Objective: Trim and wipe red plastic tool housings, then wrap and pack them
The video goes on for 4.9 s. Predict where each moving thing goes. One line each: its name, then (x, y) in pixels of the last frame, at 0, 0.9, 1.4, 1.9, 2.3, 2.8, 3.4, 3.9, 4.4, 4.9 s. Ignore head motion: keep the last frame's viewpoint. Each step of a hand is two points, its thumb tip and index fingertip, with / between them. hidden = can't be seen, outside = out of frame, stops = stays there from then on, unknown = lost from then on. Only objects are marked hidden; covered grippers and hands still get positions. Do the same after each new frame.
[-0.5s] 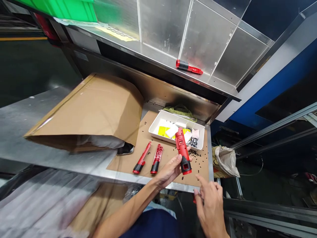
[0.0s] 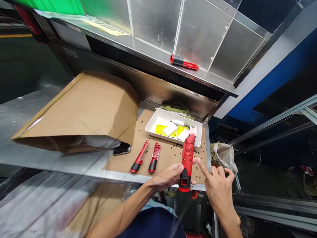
red and black tool housing: (187, 163) (192, 174) (215, 167) hidden hidden hidden hidden hidden hidden hidden
red and black tool housing: (155, 157) (155, 157) (155, 157) (155, 157) (154, 154) (146, 167) (166, 163) (178, 167) (175, 168) (174, 169)
white wiping sponge: (184, 135) (184, 135) (184, 135) (184, 135) (184, 135) (182, 132) (177, 143) (176, 166) (189, 149) (186, 150)
left hand: (185, 166)/(197, 163) (189, 177)/(203, 177) (178, 179)/(179, 169) (150, 166)/(148, 160) (155, 164)/(150, 153) (144, 169)/(147, 170) (165, 157)/(171, 168) (167, 161)/(183, 170) (160, 158)/(183, 167) (167, 159)/(175, 175)
right hand: (211, 175)/(198, 159) (219, 162)/(214, 157) (220, 163)/(219, 165) (214, 167)/(216, 162) (182, 166)/(180, 158) (178, 133)/(184, 132) (180, 154)/(177, 143) (188, 165)/(183, 153) (187, 164)/(184, 151) (193, 156)/(194, 143)

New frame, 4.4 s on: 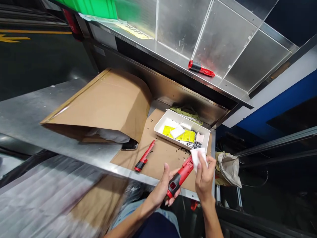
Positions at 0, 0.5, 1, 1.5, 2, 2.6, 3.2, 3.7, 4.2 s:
red and black tool housing: (181, 175) (180, 177) (178, 177) (183, 173) (185, 175) (188, 178) (188, 170) (190, 174) (190, 174)
white wiping sponge: (199, 158) (196, 160) (185, 168) (203, 155) (203, 155) (204, 161) (195, 176) (202, 165) (198, 170)
left hand: (168, 162)/(188, 175) (174, 164)/(180, 183) (179, 167)/(175, 184) (179, 169)/(177, 184) (180, 167)/(184, 169) (189, 189)/(190, 169) (187, 184)/(190, 164) (187, 186)/(192, 169) (188, 185)/(191, 169)
right hand: (194, 173)/(193, 159) (201, 166)/(203, 152) (195, 168)/(198, 155) (201, 163)/(203, 153) (206, 160)/(207, 151) (206, 167)/(202, 163) (198, 171)/(202, 162) (200, 164)/(204, 162) (204, 160)/(207, 159)

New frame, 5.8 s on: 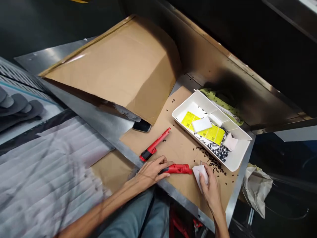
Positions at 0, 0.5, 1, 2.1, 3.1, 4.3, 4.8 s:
red and black tool housing: (175, 169) (177, 166) (175, 166) (175, 167) (178, 167) (176, 181) (180, 172)
white wiping sponge: (200, 175) (195, 166) (187, 165) (185, 164) (196, 171) (209, 182) (197, 168)
left hand: (170, 173)/(174, 163) (171, 168)/(176, 162) (172, 169)/(176, 163) (173, 169)/(177, 162) (173, 169)/(176, 161) (169, 181)/(172, 172) (179, 174)/(178, 170)
right hand: (201, 174)/(201, 164) (196, 167)/(192, 165) (192, 165)/(187, 168) (190, 164)/(186, 168) (197, 172)/(193, 173) (206, 182)/(205, 179) (199, 168)/(194, 170)

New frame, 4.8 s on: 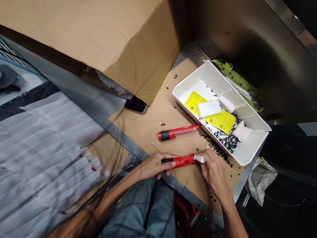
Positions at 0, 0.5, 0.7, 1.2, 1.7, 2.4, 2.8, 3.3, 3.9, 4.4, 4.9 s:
red and black tool housing: (179, 161) (180, 161) (180, 161) (179, 161) (180, 160) (180, 161) (182, 162) (179, 165) (174, 173) outside outside
white wiping sponge: (200, 159) (189, 157) (195, 158) (193, 157) (192, 156) (193, 154) (204, 153) (195, 159) (219, 182) outside outside
right hand: (202, 159)/(196, 160) (198, 155)/(194, 160) (197, 155)/(194, 160) (197, 155)/(195, 160) (195, 153)/(195, 158) (198, 153)/(196, 157) (203, 153)/(203, 154) (198, 157)/(193, 156) (235, 175)/(226, 162) outside/(274, 230) outside

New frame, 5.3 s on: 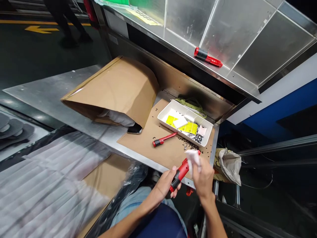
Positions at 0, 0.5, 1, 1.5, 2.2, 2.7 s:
red and black tool housing: (181, 173) (182, 173) (184, 168) (184, 170) (182, 164) (180, 164)
white wiping sponge: (193, 159) (190, 161) (214, 169) (200, 164) (197, 148) (221, 150)
left hand: (179, 166)/(183, 176) (176, 163)/(184, 170) (172, 157)/(184, 171) (176, 159)/(184, 167) (174, 160)/(180, 165) (173, 157)/(177, 171)
right hand: (193, 165)/(188, 164) (196, 161)/(192, 161) (214, 165)/(220, 157) (202, 161)/(199, 158) (197, 156)/(193, 152) (220, 146)/(222, 144)

